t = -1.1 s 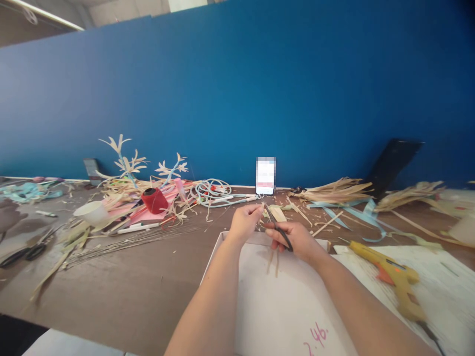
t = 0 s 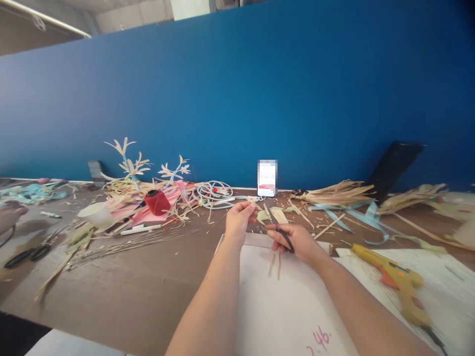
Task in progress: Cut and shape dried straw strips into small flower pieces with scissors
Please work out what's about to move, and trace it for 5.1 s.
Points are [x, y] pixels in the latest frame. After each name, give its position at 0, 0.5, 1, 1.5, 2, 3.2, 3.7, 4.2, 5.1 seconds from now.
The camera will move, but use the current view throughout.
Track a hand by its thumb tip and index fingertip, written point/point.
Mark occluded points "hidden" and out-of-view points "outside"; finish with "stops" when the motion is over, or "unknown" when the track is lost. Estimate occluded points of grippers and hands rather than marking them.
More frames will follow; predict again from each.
black-handled scissors: [279, 229] [278, 232] [277, 232] [278, 232] [278, 232] [278, 230] [298, 216] stops
thin dried straw strip: [260, 208] [260, 207] [260, 208] [261, 208] [261, 208] [261, 208] [269, 245] hidden hidden
left hand: [257, 203]/[254, 206] [257, 203]/[256, 206] [260, 205]/[257, 207] [260, 205]/[258, 209] [261, 206]/[258, 209] [259, 206]/[259, 208] [266, 253]/[269, 251] [272, 267]/[274, 265] [306, 279]/[298, 270]
right hand: [268, 232]/[265, 229] [268, 236]/[264, 231] [267, 236]/[264, 231] [267, 235]/[264, 232] [267, 235]/[264, 231] [268, 233]/[264, 230] [290, 212]/[282, 212] stops

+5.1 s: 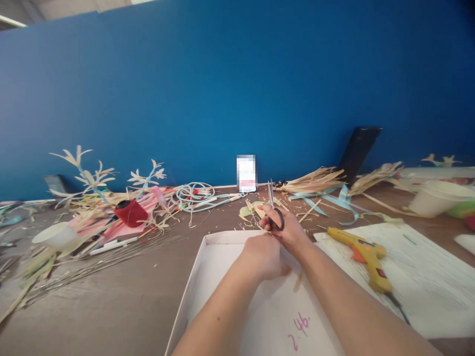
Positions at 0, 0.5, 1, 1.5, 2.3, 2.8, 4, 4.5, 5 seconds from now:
black-handled scissors: [273, 210] [283, 207] [283, 207] [286, 205] [258, 221] [258, 226] [259, 226] [258, 225] [259, 221]
thin dried straw strip: hidden hidden hidden [264, 233] [241, 206] stops
left hand: [285, 269]/[278, 262] [295, 277]/[294, 272] [292, 271]/[293, 270] [261, 239]/[262, 237] [241, 210]/[243, 208] [242, 211]/[244, 211] [244, 213]/[246, 208] [244, 212]/[246, 208] [240, 208]/[247, 208]
right hand: [265, 206]/[259, 209] [278, 201]/[269, 202] [276, 201]/[268, 202] [281, 200]/[271, 199] [250, 226]/[247, 222] [249, 230]/[245, 226] [248, 230]/[245, 226] [248, 228]/[245, 226] [250, 224]/[248, 221]

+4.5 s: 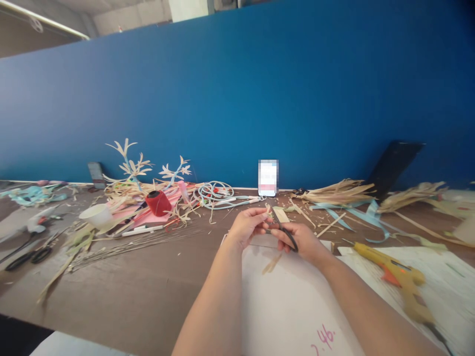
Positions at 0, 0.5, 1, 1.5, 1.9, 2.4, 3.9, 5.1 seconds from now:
black-handled scissors: [282, 229] [283, 225] [299, 211] [302, 213] [301, 213] [302, 213] [284, 228] [297, 216]
thin dried straw strip: [269, 211] [265, 209] [276, 217] [285, 222] [284, 222] [286, 222] [269, 207] [278, 226]
left hand: [269, 214]/[270, 211] [265, 211]/[270, 211] [273, 218]/[277, 215] [282, 222]/[283, 222] [280, 222]/[280, 219] [286, 225]/[283, 218] [270, 209]/[271, 208] [279, 226]/[279, 228]
right hand: [272, 231]/[267, 229] [275, 227]/[270, 224] [284, 218]/[284, 206] [287, 216]/[289, 206] [287, 217]/[288, 207] [288, 217]/[289, 207] [274, 228]/[269, 227] [286, 215]/[282, 220]

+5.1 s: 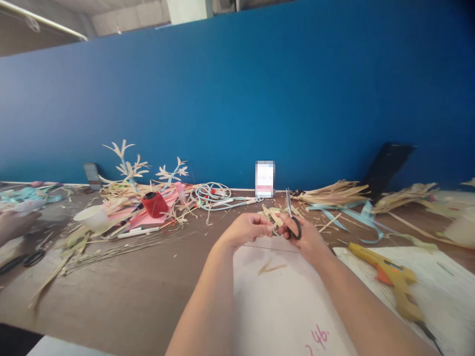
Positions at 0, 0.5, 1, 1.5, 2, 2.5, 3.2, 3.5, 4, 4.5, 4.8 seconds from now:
black-handled scissors: [292, 217] [289, 218] [288, 219] [288, 220] [286, 221] [288, 220] [285, 222] [284, 223] [278, 230] stops
thin dried straw strip: [276, 268] [276, 268] [276, 238] [275, 214] [275, 214] [276, 220] [275, 221] [271, 213] [264, 207] stops
left hand: [274, 227]/[274, 229] [269, 255]/[278, 261] [277, 267]/[284, 270] [268, 222]/[265, 222] [268, 217]/[266, 215] [272, 225]/[269, 222] [274, 227]/[270, 228] [268, 217]/[266, 220] [264, 209]/[264, 212] stops
right hand: [281, 216]/[278, 221] [281, 214]/[276, 219] [279, 217]/[275, 220] [279, 219]/[274, 218] [276, 227]/[272, 215] [276, 226]/[275, 212] [274, 227]/[274, 213] [274, 225]/[269, 218] [269, 231]/[263, 227] stops

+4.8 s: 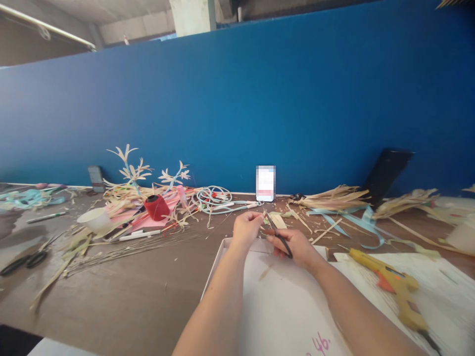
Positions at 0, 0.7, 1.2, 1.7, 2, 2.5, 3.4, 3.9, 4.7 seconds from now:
black-handled scissors: [278, 234] [278, 232] [296, 221] [295, 221] [300, 220] [301, 221] [301, 220] [287, 227] [276, 233]
thin dried straw strip: [264, 215] [264, 213] [276, 226] [279, 228] [278, 232] [272, 228] [271, 225] [270, 220] [263, 211]
left hand: [263, 216]/[264, 218] [264, 214]/[264, 217] [276, 228]/[276, 226] [280, 233]/[277, 226] [278, 236]/[276, 236] [271, 223]/[272, 227] [274, 225]/[269, 228] [269, 216]/[266, 218] [266, 214]/[264, 216]
right hand: [267, 238]/[263, 233] [269, 234]/[265, 231] [283, 224]/[282, 212] [283, 225]/[282, 213] [285, 222]/[286, 214] [288, 220]/[289, 213] [287, 222]/[289, 210] [274, 231]/[275, 217] [268, 235]/[263, 235]

